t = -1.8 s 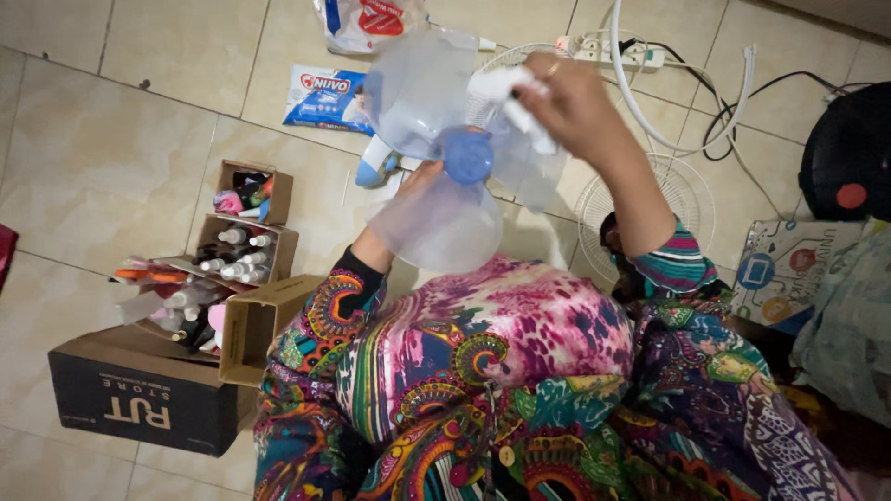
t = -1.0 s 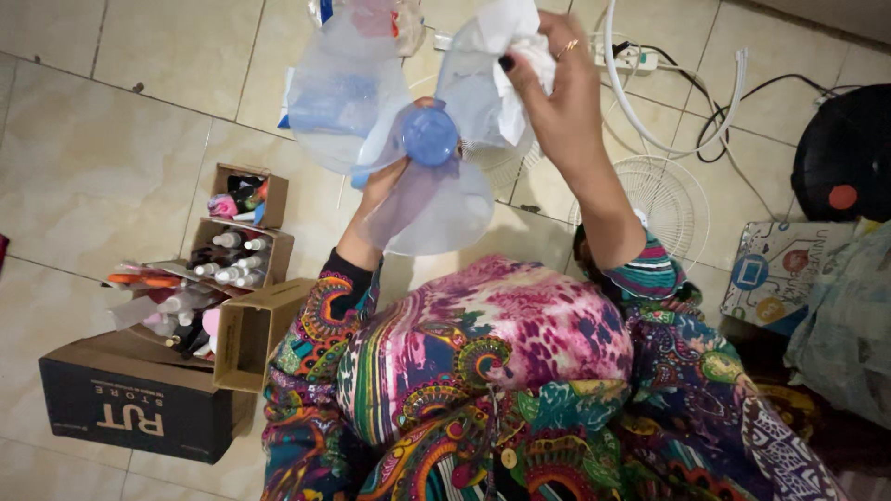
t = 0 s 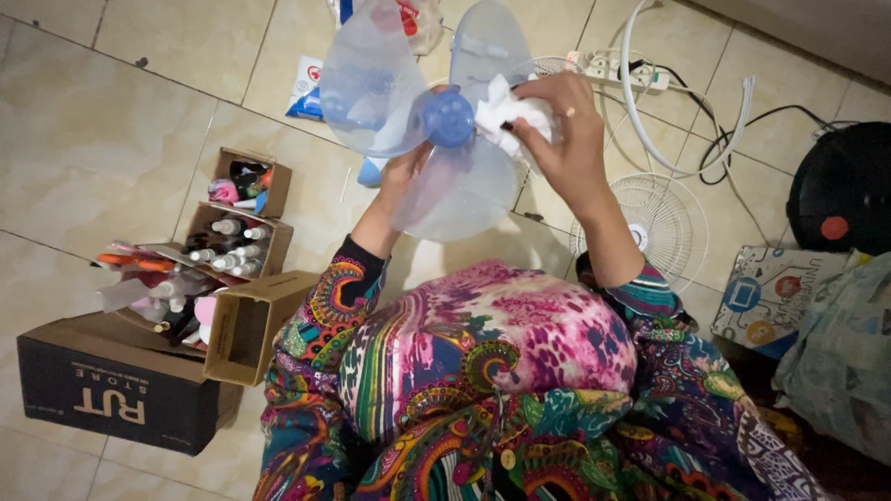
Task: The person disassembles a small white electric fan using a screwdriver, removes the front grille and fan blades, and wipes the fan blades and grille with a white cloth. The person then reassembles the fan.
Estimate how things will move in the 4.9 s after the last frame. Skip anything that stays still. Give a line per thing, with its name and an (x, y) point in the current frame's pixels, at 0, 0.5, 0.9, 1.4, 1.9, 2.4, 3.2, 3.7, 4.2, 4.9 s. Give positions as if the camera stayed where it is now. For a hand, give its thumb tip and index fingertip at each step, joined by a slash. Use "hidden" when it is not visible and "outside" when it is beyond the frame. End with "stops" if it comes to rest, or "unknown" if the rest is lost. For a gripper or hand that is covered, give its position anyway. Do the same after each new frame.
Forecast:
translucent blue fan blade: (447, 118) (439, 95) (420, 94) (452, 80) (434, 87) (454, 97) (426, 120) (428, 112) (418, 107) (415, 110)
white wiping cloth: (510, 116) (448, 140) (462, 171) (452, 164) (498, 109) (570, 102) (515, 146) (495, 113) (453, 132) (501, 87)
left hand: (423, 129)/(444, 92) (430, 124)/(443, 91) (410, 116)/(419, 74) (430, 101)/(446, 80) (432, 109)/(440, 71) (471, 123)/(458, 71) (423, 113)/(418, 66) (426, 139)/(412, 80) (429, 127)/(400, 86) (401, 132)/(420, 90)
right hand: (513, 125)/(522, 101) (451, 161)/(451, 149) (480, 174)/(473, 165) (446, 184)/(451, 172) (510, 124)/(517, 114) (561, 114)/(579, 87) (516, 136)/(517, 103) (513, 134)/(516, 111) (455, 164)/(443, 145) (514, 121)/(509, 102)

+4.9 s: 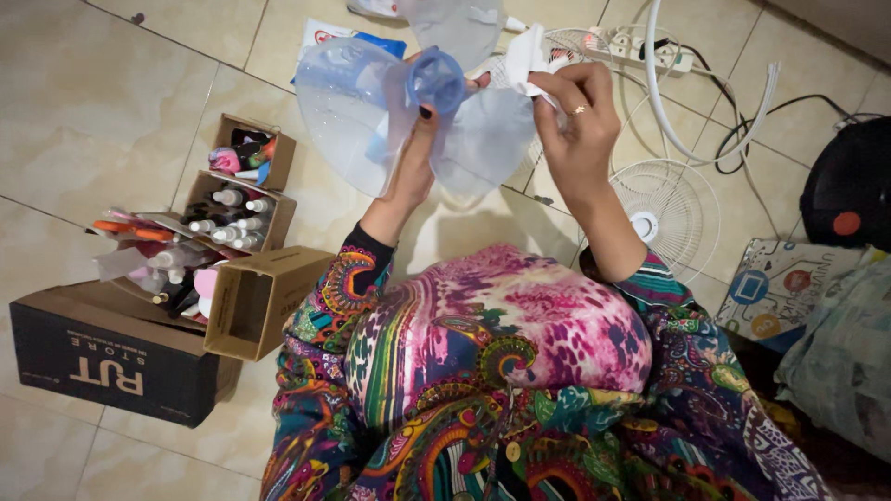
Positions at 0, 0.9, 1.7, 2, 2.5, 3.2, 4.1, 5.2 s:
translucent blue fan blade: (436, 84) (409, 92) (443, 92) (447, 102) (370, 78) (474, 69) (435, 96) (415, 98)
white wiping cloth: (528, 64) (491, 155) (546, 134) (496, 135) (558, 107) (536, 98) (559, 100) (508, 118)
left hand: (422, 107)/(441, 63) (396, 120)/(424, 62) (443, 119)/(443, 60) (440, 127)/(437, 91) (402, 96)/(379, 71) (473, 87)/(429, 68) (453, 115)/(455, 76) (426, 95)/(435, 70)
right hand: (538, 102)/(536, 80) (518, 129)/(507, 109) (563, 125)/(533, 99) (492, 131)/(470, 112) (567, 128)/(556, 94) (526, 118)/(533, 103) (602, 101)/(558, 92) (503, 113)/(499, 109)

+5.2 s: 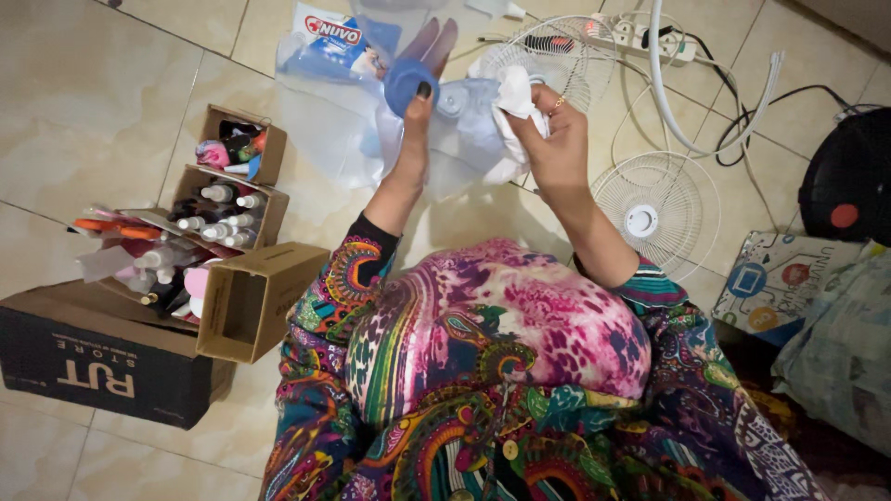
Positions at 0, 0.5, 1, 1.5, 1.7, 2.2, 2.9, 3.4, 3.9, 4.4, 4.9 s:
translucent blue fan blade: (411, 89) (348, 70) (390, 72) (415, 91) (446, 117) (461, 129) (462, 137) (457, 137) (446, 118) (461, 59) (378, 105)
white wiping cloth: (511, 114) (459, 144) (452, 107) (528, 69) (473, 80) (487, 69) (452, 65) (543, 43) (546, 116) (567, 112) (485, 150)
left hand: (423, 87)/(432, 58) (370, 77)/(362, 31) (402, 64)/(401, 14) (436, 100)/(444, 75) (464, 132)/(459, 98) (477, 147)/(477, 127) (483, 154)/(483, 142) (469, 148)/(468, 130) (420, 104)/(438, 92) (377, 94)/(324, 58) (396, 137)/(427, 55)
right hand: (506, 109)/(502, 104) (455, 149)/(449, 130) (465, 139)/(460, 118) (536, 103)/(544, 91) (487, 104)/(493, 88) (513, 89)/(515, 74) (457, 83)/(458, 72) (547, 57)/(554, 36) (571, 81)/(543, 74) (581, 79)/(577, 71) (500, 126)/(495, 116)

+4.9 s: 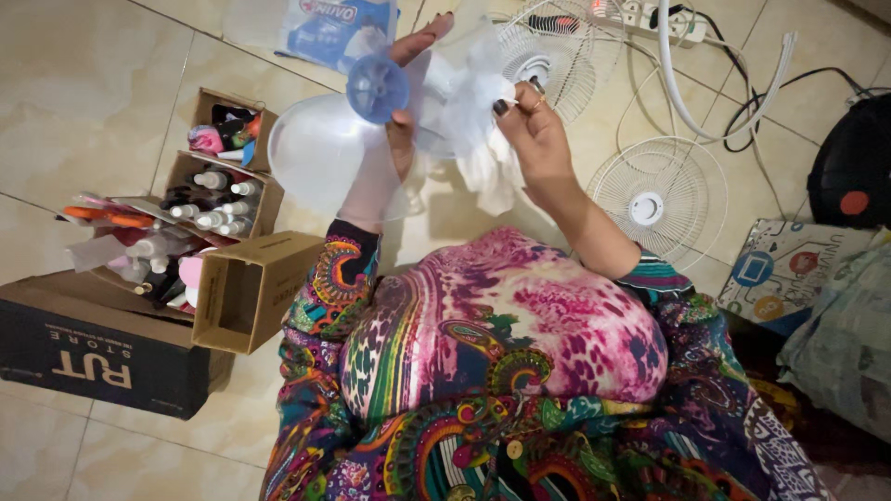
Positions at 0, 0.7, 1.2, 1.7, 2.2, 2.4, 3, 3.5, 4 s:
translucent blue fan blade: (377, 88) (376, 71) (394, 73) (377, 77) (376, 76) (388, 76) (401, 90) (413, 106) (428, 113)
white wiping cloth: (487, 136) (442, 114) (441, 77) (423, 111) (485, 59) (487, 67) (462, 118) (472, 71) (474, 145)
left hand: (395, 121)/(428, 34) (365, 90)/(430, 47) (392, 100)/(432, 60) (360, 91)/(426, 49) (345, 88)/(429, 71) (366, 97)/(441, 72) (393, 115)/(457, 76) (419, 115)/(441, 80) (433, 129)/(441, 109)
right hand: (503, 111)/(498, 100) (448, 151)/(439, 139) (452, 103)/(450, 89) (428, 156)/(423, 145) (498, 89)/(495, 76) (492, 97)/(489, 84) (441, 155)/(436, 142) (484, 101)/(479, 79) (466, 133)/(466, 110)

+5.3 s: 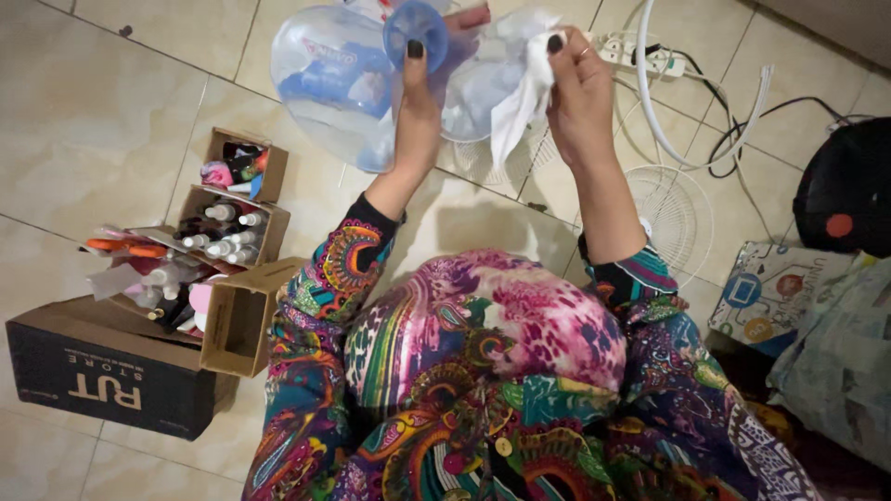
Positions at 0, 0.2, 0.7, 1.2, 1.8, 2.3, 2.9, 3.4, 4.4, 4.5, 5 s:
translucent blue fan blade: (415, 39) (445, 21) (443, 40) (457, 45) (476, 63) (488, 67) (490, 77) (514, 113) (442, 87) (453, 112) (468, 153)
white wiping cloth: (525, 90) (539, 89) (484, 101) (494, 56) (499, 60) (514, 80) (652, 55) (614, 101) (579, 102) (601, 85) (531, 106)
left hand: (415, 48)/(472, 29) (442, 26)/(470, 6) (432, 0)/outside (453, 11)/(495, 4) (448, 52)/(488, 56) (490, 62)/(513, 58) (473, 62)/(514, 108) (454, 96)/(502, 139) (440, 95)/(455, 75) (453, 117)/(456, 86) (475, 156)/(471, 135)
right hand: (556, 49)/(544, 44) (567, 40)/(553, 37) (505, 65)/(500, 65) (494, 72)/(502, 58) (509, 60)/(510, 35) (518, 64)/(521, 42) (687, 32)/(691, 12) (622, 54)/(620, 47) (585, 92)/(619, 63) (607, 81)/(646, 63) (517, 103)/(535, 94)

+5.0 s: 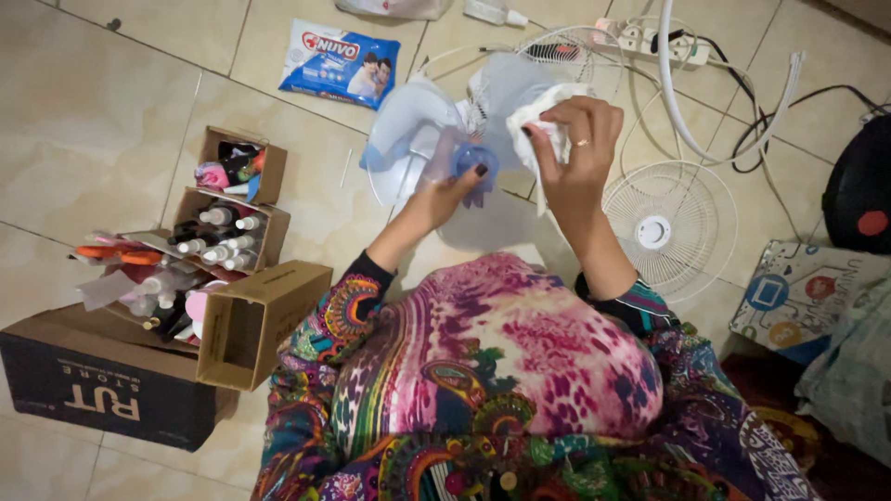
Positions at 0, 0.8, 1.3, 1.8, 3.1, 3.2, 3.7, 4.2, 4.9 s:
translucent blue fan blade: (472, 166) (453, 158) (477, 169) (477, 140) (475, 163) (477, 163) (467, 158) (429, 128) (471, 169)
white wiping cloth: (543, 125) (517, 152) (533, 74) (506, 101) (543, 77) (513, 74) (530, 87) (603, 100) (558, 127)
left hand: (480, 170)/(475, 146) (455, 163)/(452, 137) (486, 180)/(481, 144) (470, 152)/(478, 121) (472, 160)/(487, 161) (473, 167)/(492, 165) (462, 163)/(479, 161) (421, 123)/(436, 119) (456, 186)/(481, 192)
right hand: (527, 121)/(548, 113) (513, 152)/(525, 149) (534, 61)/(548, 62) (501, 119)/(518, 117) (546, 80)/(556, 78) (517, 88)/(524, 81) (533, 76)/(542, 72) (599, 88)/(605, 76) (550, 120)/(550, 106)

